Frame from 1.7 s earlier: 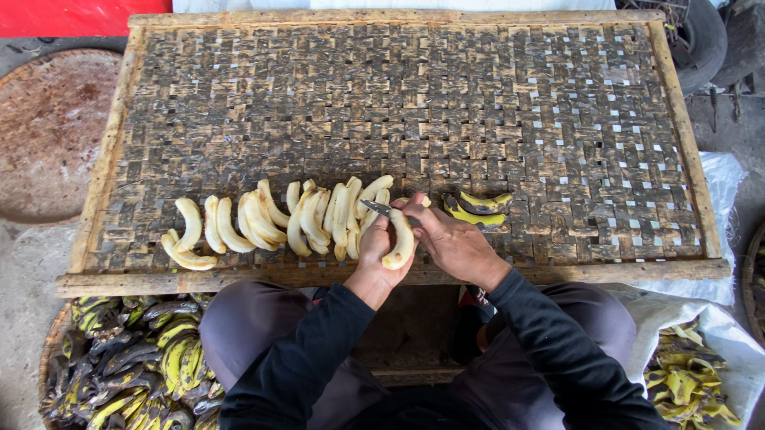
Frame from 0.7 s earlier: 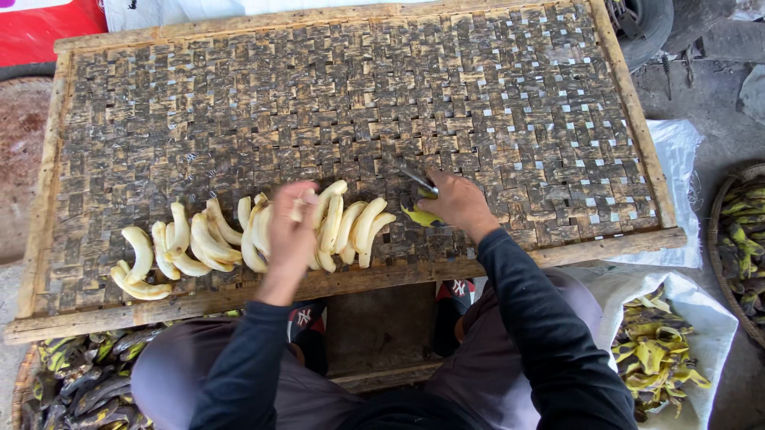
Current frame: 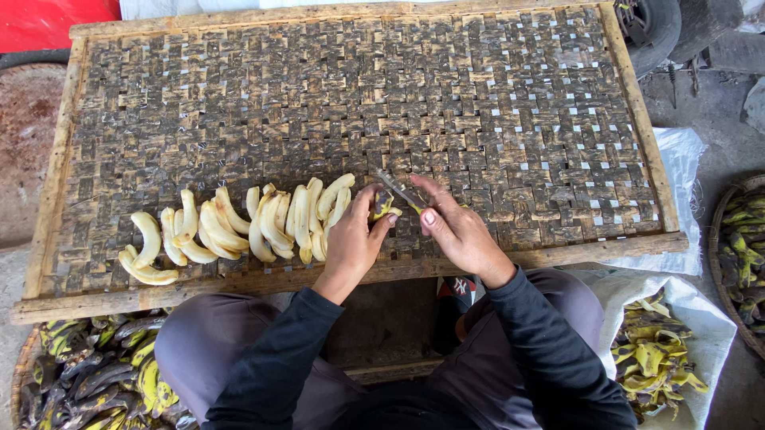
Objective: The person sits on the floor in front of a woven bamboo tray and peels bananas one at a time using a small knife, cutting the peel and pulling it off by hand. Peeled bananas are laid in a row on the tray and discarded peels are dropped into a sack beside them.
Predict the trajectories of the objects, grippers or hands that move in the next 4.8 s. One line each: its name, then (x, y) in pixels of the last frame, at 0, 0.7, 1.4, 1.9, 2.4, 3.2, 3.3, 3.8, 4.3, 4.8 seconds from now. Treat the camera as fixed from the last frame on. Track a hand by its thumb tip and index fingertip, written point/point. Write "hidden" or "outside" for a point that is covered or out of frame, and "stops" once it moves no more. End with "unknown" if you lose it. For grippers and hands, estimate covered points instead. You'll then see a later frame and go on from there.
small knife: (404, 193) (383, 208) (445, 188) (719, 315) (724, 336) (364, 242) (383, 221) (525, 180) (727, 360) (726, 297)
small banana with dark blotches: (387, 213) (387, 203) (352, 192) (356, 208) (373, 219) (359, 212) (376, 234) (402, 256) (391, 238) (398, 242)
left hand: (392, 218)/(375, 190) (391, 225)/(385, 197) (344, 189)/(338, 174) (333, 192)/(354, 181) (351, 204)/(370, 199) (346, 200)/(366, 192) (361, 207)/(382, 203) (399, 234)/(411, 232) (392, 223)/(404, 222) (387, 226)/(398, 222)
right hand: (423, 212)/(417, 177) (397, 223)/(403, 196) (450, 180)/(436, 177) (720, 327)/(690, 329) (727, 345)/(697, 334) (376, 244)/(375, 230) (386, 227)/(393, 222) (495, 182)/(494, 177) (710, 360)/(707, 361) (700, 299)/(696, 297)

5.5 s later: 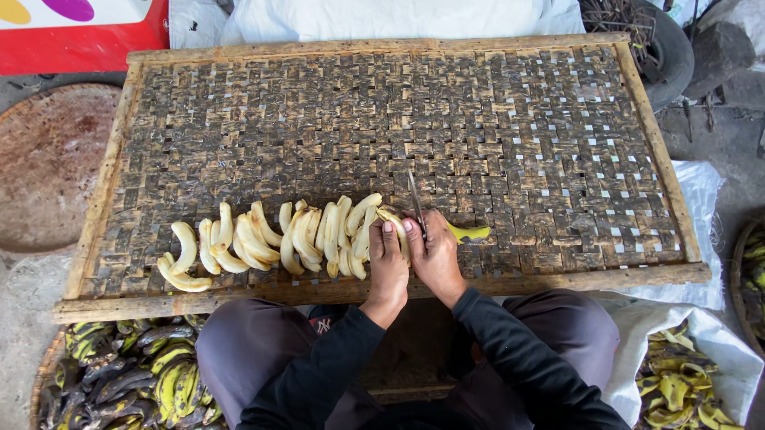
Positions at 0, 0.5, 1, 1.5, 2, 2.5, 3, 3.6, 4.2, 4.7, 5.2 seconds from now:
small knife: (418, 209) (446, 203) (491, 201) outside (754, 301) (382, 281) (387, 287) (381, 268) (389, 246) (404, 229) (437, 228)
small banana with dark blotches: (396, 229) (410, 232) (415, 240) (401, 249) (399, 249) (366, 241) (378, 248) (391, 257) (400, 266) (395, 256) (386, 249)
small yellow-green banana: (466, 232) (466, 232) (466, 232) (466, 232) (466, 232) (466, 232) (466, 232) (466, 232) (466, 232) (466, 232) (450, 237)
left hand: (387, 225)/(398, 225) (388, 220)/(393, 211) (412, 226)/(415, 211) (389, 217)/(402, 213) (373, 217)/(392, 213) (339, 212)/(357, 207) (350, 218)/(368, 216) (369, 220)/(386, 223) (387, 224)/(400, 234) (364, 225)/(396, 223) (400, 216)/(390, 190)
right hand: (408, 222)/(412, 215) (428, 215)/(420, 214) (471, 212)/(461, 208) (760, 363)/(754, 362) (741, 327)/(742, 308) (396, 297)/(392, 261) (405, 305)/(403, 271) (404, 287)/(407, 255) (414, 267)/(417, 237) (434, 253)/(402, 226) (450, 251)/(458, 209)

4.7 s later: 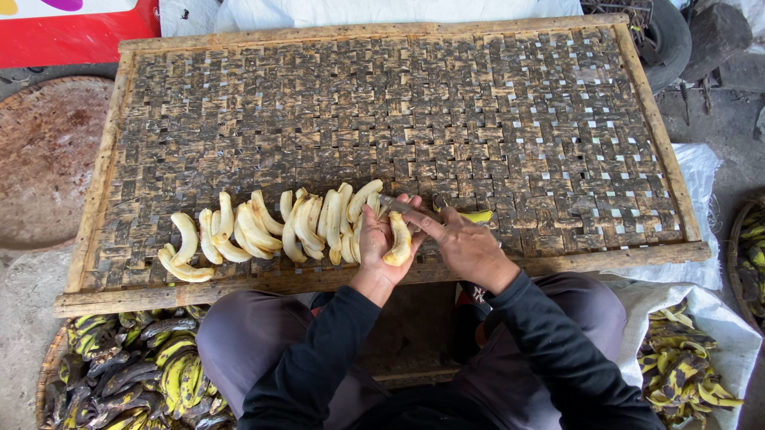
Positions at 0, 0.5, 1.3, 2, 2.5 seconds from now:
small knife: (409, 210) (440, 210) (457, 207) (425, 220) (457, 214)
small banana with dark blotches: (400, 238) (391, 231) (376, 219) stops
small yellow-green banana: (471, 216) (454, 219) (411, 218) (430, 217) (429, 218)
left hand: (368, 208)/(400, 205) (404, 198)/(394, 171) (425, 212)/(416, 195) (425, 231)/(422, 199) (432, 224)/(428, 200)
right hand: (440, 233)/(407, 206) (454, 233)/(461, 191) (448, 240)/(450, 196) (439, 233)/(442, 198) (460, 202)/(448, 207)

